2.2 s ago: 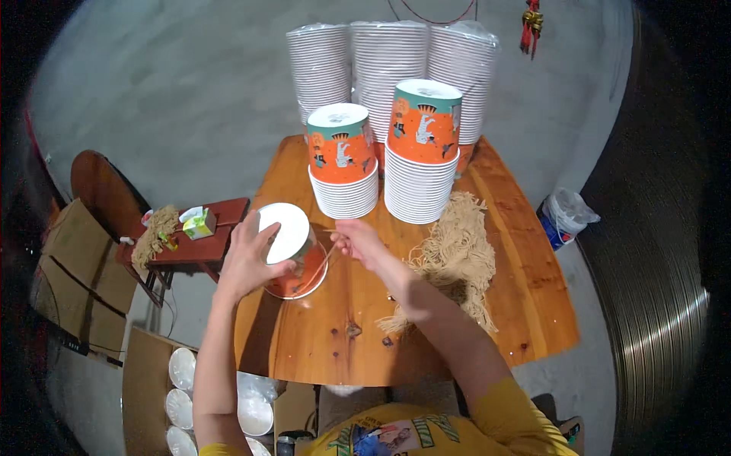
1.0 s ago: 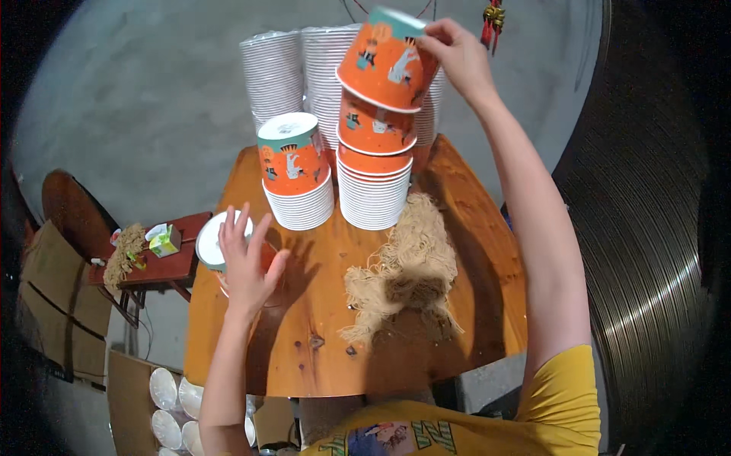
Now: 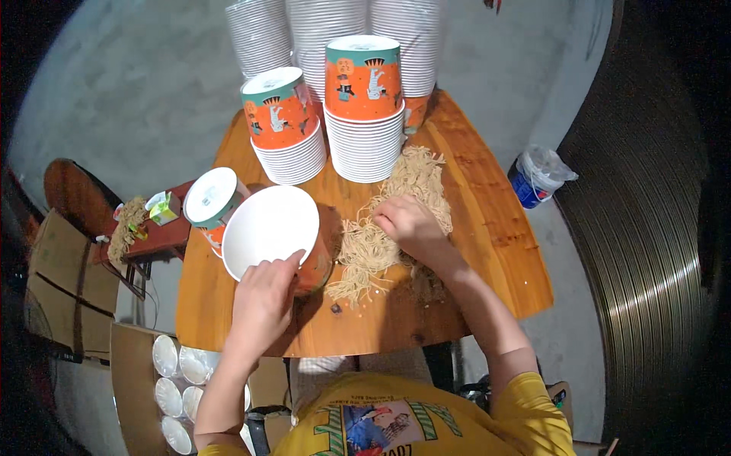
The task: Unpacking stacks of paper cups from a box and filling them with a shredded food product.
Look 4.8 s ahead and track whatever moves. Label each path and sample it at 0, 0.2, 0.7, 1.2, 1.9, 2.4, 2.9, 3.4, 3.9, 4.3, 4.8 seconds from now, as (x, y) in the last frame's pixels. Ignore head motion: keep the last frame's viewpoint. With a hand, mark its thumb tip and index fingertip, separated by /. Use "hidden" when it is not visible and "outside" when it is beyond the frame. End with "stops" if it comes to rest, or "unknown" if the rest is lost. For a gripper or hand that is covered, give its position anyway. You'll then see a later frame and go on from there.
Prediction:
strand of tan twine: hidden hidden hidden (375, 275) (337, 317) (319, 297) (326, 276) (329, 276) (320, 271) (311, 254) (317, 245)
left hand: (289, 286)/(299, 253) (288, 291)/(303, 256) (334, 298)/(340, 271) (369, 289)/(365, 263) (328, 323)/(325, 315) (307, 306)/(300, 293) (290, 284)/(292, 267) (294, 283)/(295, 265) (303, 266)/(305, 267) (300, 247)/(295, 245) (317, 258)/(322, 234)
right hand: (379, 223)/(384, 217) (371, 231)/(377, 223) (379, 223)/(382, 221) (380, 285)/(383, 275) (347, 313)/(345, 284) (325, 302)/(328, 301) (320, 280)/(329, 279) (317, 277)/(327, 275) (317, 274)/(324, 273) (322, 260)/(326, 252) (319, 246)/(320, 246)

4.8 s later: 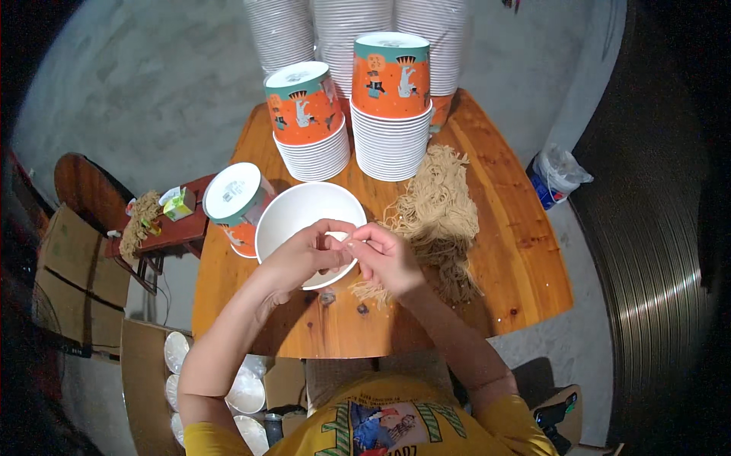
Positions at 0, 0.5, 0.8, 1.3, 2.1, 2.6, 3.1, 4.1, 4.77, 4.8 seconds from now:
strand of tan twine: (346, 244) (347, 240) (368, 234) (369, 245) (369, 249) (358, 244) (359, 247) (360, 244) (367, 244) (367, 245)
left hand: (347, 258)/(351, 232) (351, 248)/(358, 249) (362, 254)/(370, 258) (362, 242)/(364, 251) (349, 253)/(356, 238) (351, 250)/(359, 223) (350, 257)/(347, 250) (355, 250)/(349, 227) (356, 253)/(355, 221) (356, 253)/(355, 221)
right hand: (349, 246)/(349, 245) (352, 231)/(344, 230) (369, 214)/(366, 210) (373, 257)/(381, 252) (385, 247)/(379, 230) (361, 250)/(365, 248) (360, 250)/(367, 248) (366, 247)/(368, 247) (370, 249)/(372, 235) (370, 250)/(372, 233)

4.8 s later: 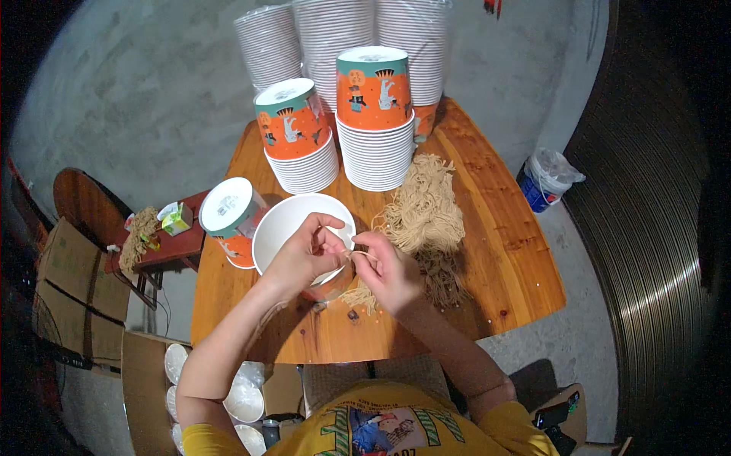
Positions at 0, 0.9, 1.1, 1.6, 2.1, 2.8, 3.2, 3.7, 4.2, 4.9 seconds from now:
orange and teal paper bucket: (304, 242) (305, 241) (306, 241) (306, 241) (306, 241) (312, 246) (313, 239) (312, 239) (318, 227) (309, 225)
strand of tan twine: (354, 252) (352, 264) (352, 268) (351, 273) (353, 269) (346, 308) (344, 307) (346, 303) (341, 312) (330, 316)
left hand: (343, 260)/(342, 230) (344, 256)/(344, 245) (346, 259)/(342, 255) unknown
right hand: (357, 257)/(358, 241) (357, 273)/(362, 271) (354, 278)/(358, 276) (355, 280)/(361, 281) (349, 275)/(355, 268) (347, 325)/(338, 323) (350, 323)/(342, 318) (348, 323)/(343, 318) (352, 332)/(346, 325) (344, 391)/(331, 392)

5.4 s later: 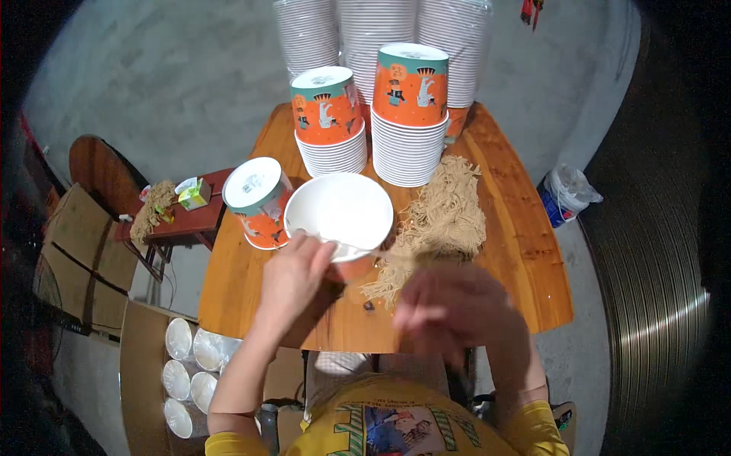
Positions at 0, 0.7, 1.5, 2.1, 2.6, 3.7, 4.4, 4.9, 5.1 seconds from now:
orange and teal paper bucket: (339, 222) (317, 251) (317, 251) (321, 247) (322, 254) (334, 251) (335, 253) (334, 247) (331, 248)
strand of tan twine: (371, 252) (345, 239) (370, 244) (363, 248) (359, 215) (364, 219) (367, 217) (360, 221) (360, 227)
left hand: (329, 248)/(319, 252) (379, 295)/(384, 294) (379, 324)/(375, 333) (344, 298)/(336, 281) (305, 268)/(310, 254) (334, 277)/(333, 260) (337, 284)/(348, 255) (358, 274)/(363, 275) (355, 278)/(355, 279)
right hand: (412, 292)/(396, 315) (381, 239)/(359, 244) (379, 332)/(377, 307) (385, 290)/(383, 288) (364, 270)/(361, 265) (362, 275)/(366, 280) (359, 276)/(362, 283) (363, 281)/(365, 288) (361, 286)/(365, 291)

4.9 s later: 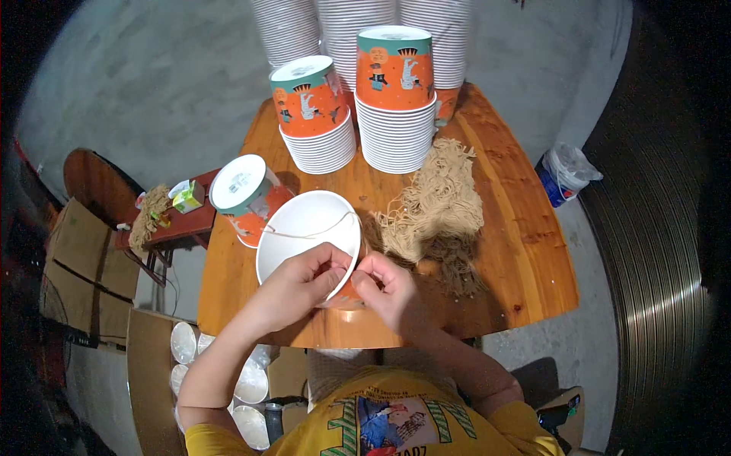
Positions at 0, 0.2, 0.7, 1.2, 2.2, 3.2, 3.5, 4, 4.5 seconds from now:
strand of tan twine: (346, 214) (347, 220) (353, 238) (347, 248) (352, 231) (361, 263) stops
left hand: (346, 270)/(352, 271) (345, 274)/(345, 274) (339, 259)/(339, 262) (355, 267)/(359, 239) (371, 267)/(374, 269) (364, 262)/(367, 254) (363, 264)/(364, 256) (362, 276)/(361, 263) (358, 269)/(354, 264)
right hand: (354, 276)/(356, 283) (352, 282)/(356, 286) (372, 262)/(377, 260) (360, 260)/(366, 265) (383, 240)/(381, 233) (368, 284)/(369, 274) (376, 275)/(378, 264) stops

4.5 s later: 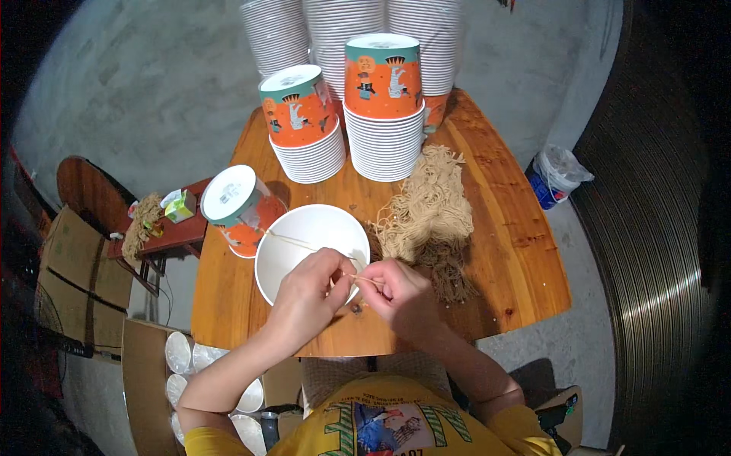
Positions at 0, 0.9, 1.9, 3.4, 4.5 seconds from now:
strand of tan twine: (351, 275) (349, 272) (352, 261) (344, 287) (335, 263)
left hand: (348, 278)/(343, 274) (351, 280)/(340, 271) (356, 272)/(346, 256) (344, 275)/(341, 269) (334, 313)/(346, 307)
right hand: (363, 280)/(369, 277) (363, 276)/(367, 273) (371, 278)/(371, 269) (348, 305)/(352, 300) (347, 329)/(347, 319)

